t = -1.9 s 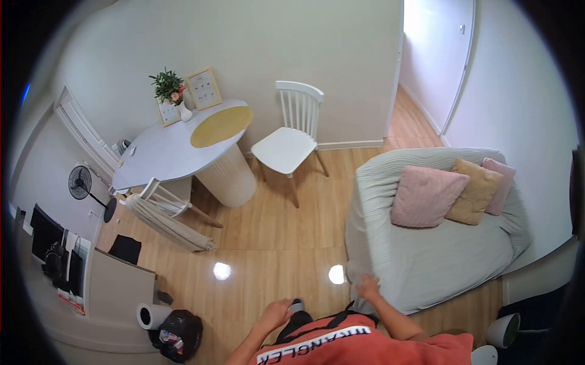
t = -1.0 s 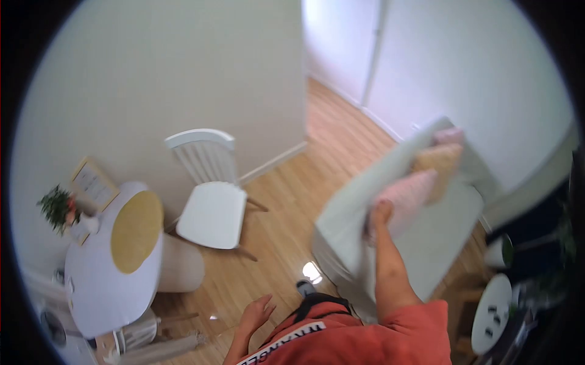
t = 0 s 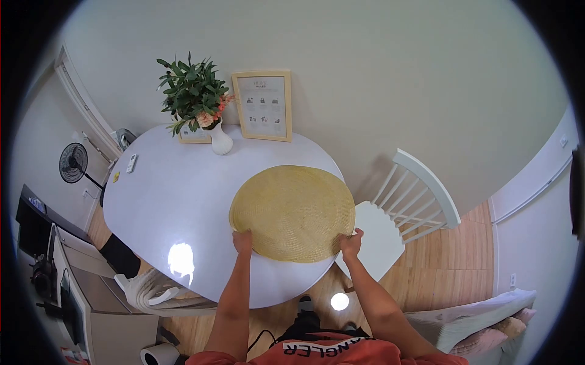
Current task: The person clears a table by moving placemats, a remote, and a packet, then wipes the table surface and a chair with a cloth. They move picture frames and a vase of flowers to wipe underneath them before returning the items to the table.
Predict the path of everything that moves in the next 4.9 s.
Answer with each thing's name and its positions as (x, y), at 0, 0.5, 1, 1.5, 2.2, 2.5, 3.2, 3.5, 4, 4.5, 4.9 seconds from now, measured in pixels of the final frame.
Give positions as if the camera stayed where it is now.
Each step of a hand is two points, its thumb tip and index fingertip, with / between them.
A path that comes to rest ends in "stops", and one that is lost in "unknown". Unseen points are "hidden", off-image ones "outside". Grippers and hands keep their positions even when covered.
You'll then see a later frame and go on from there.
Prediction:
stack of round gold placemats: (292, 213) (300, 213) (299, 208) (229, 208) (166, 218) (165, 229) (110, 250) (77, 256) (141, 241) (223, 262) (219, 264)
single round gold placemat: hidden hidden hidden (287, 211) (294, 213) (287, 214) (206, 246) (174, 263) (220, 275) hidden hidden
left hand: (249, 228)/(239, 229) (276, 242)/(275, 240) (289, 249)/(295, 258) (195, 215)/(199, 212) (138, 216)/(140, 207) (132, 227)/(135, 215) (81, 264)/(81, 256) (58, 268)/(56, 261) (101, 248)/(101, 236) (191, 279)/(191, 273) (187, 280)/(180, 276)
right hand: (341, 233)/(354, 227) (346, 233)/(347, 229) (330, 234)/(336, 223) (263, 257)/(269, 251) (329, 229)/(345, 228) (325, 231)/(339, 232) (228, 275)/(215, 273) (192, 258)/(190, 254) (256, 254)/(262, 245) (253, 257)/(254, 251) (252, 253)/(266, 240)

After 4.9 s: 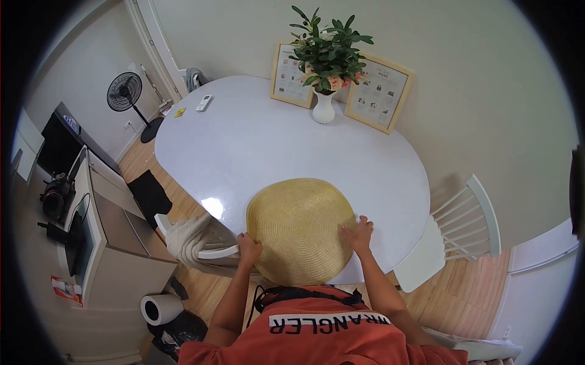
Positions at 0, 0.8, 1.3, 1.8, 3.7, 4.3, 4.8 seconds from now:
stack of round gold placemats: (301, 231) (307, 219) (318, 242) (249, 197) hidden (225, 151) (225, 151)
left hand: (257, 240)/(249, 233) (267, 214)/(266, 207) (276, 247)/(270, 235) (229, 293)/(237, 284) (96, 154)/(97, 154) (84, 154)/(84, 155) (95, 114)/(94, 115)
right hand: (344, 228)/(360, 219) (349, 214)/(350, 202) (361, 243)/(359, 234) (265, 160)/(264, 151) (167, 107)/(172, 105) (133, 102)/(133, 99) (124, 107)/(126, 106)

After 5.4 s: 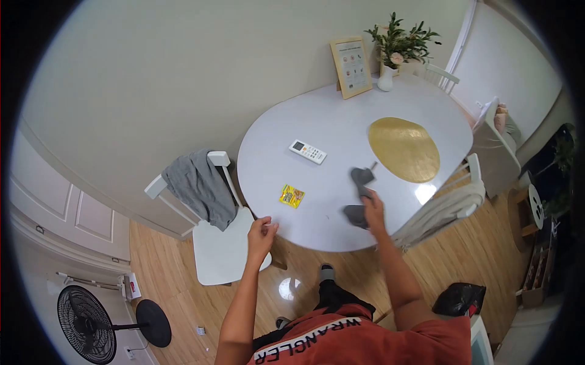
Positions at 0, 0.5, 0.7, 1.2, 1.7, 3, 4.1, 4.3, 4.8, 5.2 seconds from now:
gray cleaning cloth: (360, 196) (341, 201) (300, 246) (339, 154) (339, 117) (324, 220) (199, 305) (170, 311) (125, 297) (114, 308)
white remote control: (308, 151) (308, 151) (308, 151) (307, 152) (277, 155) (274, 166) stops
small yellow packet: (292, 196) (280, 189) (269, 177) hidden hidden (269, 195) (282, 207) stops
left hand: (276, 223)/(269, 217) (283, 183)/(276, 185) (271, 170)/(268, 168) (299, 146)/(291, 150) (286, 150)/(270, 152) (273, 177)/(261, 173) (148, 312)/(147, 310) (111, 334)/(114, 335) unknown
right hand: (361, 196)/(364, 185) (329, 209)/(324, 197) (297, 257)/(284, 254) (330, 157)/(325, 148) (332, 112)/(333, 104) (323, 229)/(311, 230) (198, 298)/(191, 295) (166, 303)/(161, 302) (121, 291)/(118, 290) (110, 302)/(108, 298)

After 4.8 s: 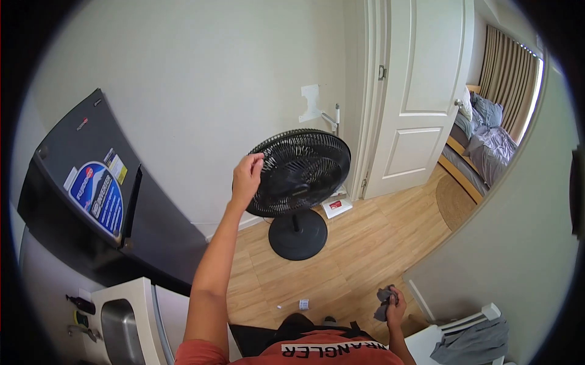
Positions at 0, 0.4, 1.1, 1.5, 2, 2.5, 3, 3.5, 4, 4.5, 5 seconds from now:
gray cleaning cloth: (385, 303) (359, 273) (322, 246) (325, 259) (333, 278) outside hidden hidden hidden hidden hidden
left hand: (261, 159)/(261, 155) (274, 138)/(275, 137) (278, 143)/(280, 141) (277, 142)/(281, 141) (292, 102)/(294, 100) outside/(416, 363) unknown
right hand: (392, 296)/(392, 288) (368, 266)/(370, 259) (335, 239)/(339, 237) (338, 254)/(341, 251) (345, 278)/(352, 274) outside unknown

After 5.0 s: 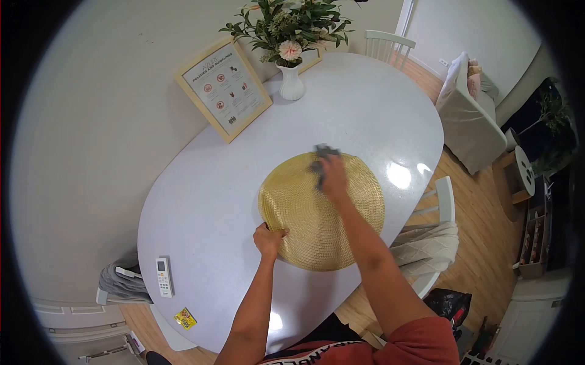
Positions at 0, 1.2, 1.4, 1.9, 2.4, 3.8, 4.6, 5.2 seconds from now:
stack of round gold placemats: (321, 211) (184, 264) (129, 281) (142, 358) outside (259, 234) (259, 248) (259, 248)
gray cleaning cloth: (324, 164) (241, 208) (228, 215) (336, 154) (257, 332) (383, 186) (288, 139) (202, 153)
wooden framed policies sign: (224, 89) (224, 89) (224, 89) (224, 89) (224, 89) (224, 89) (223, 89) (88, 129)

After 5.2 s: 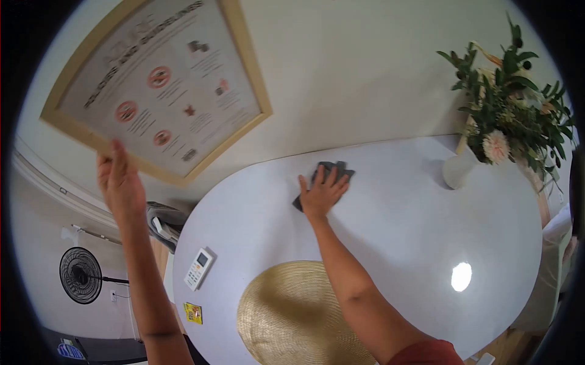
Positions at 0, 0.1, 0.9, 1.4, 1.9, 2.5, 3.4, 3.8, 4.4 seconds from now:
gray cleaning cloth: (324, 184) (291, 182) (382, 155) (453, 286) (412, 190) (273, 213) (474, 338) (472, 335) (426, 238)
wooden framed policies sign: (163, 87) (138, 111) (162, 142) (286, 122) (233, 94) (267, 105) (297, 119) (297, 119) (331, 121)
left hand: (115, 145)/(118, 136) (99, 175)/(100, 165) (132, 202)/(135, 197) (244, 134)/(245, 128) (192, 117)/(193, 108) (224, 120)/(225, 114) (259, 124)/(261, 121) (261, 129)/(260, 125) (461, 177)/(448, 141)
right hand: (306, 174)/(326, 164) (268, 178)/(289, 164) (376, 161)/(380, 149) (454, 292)/(465, 282) (404, 193)/(411, 181) (280, 226)/(270, 216) (473, 338)/(481, 331) (466, 340)/(477, 329) (417, 254)/(422, 235)

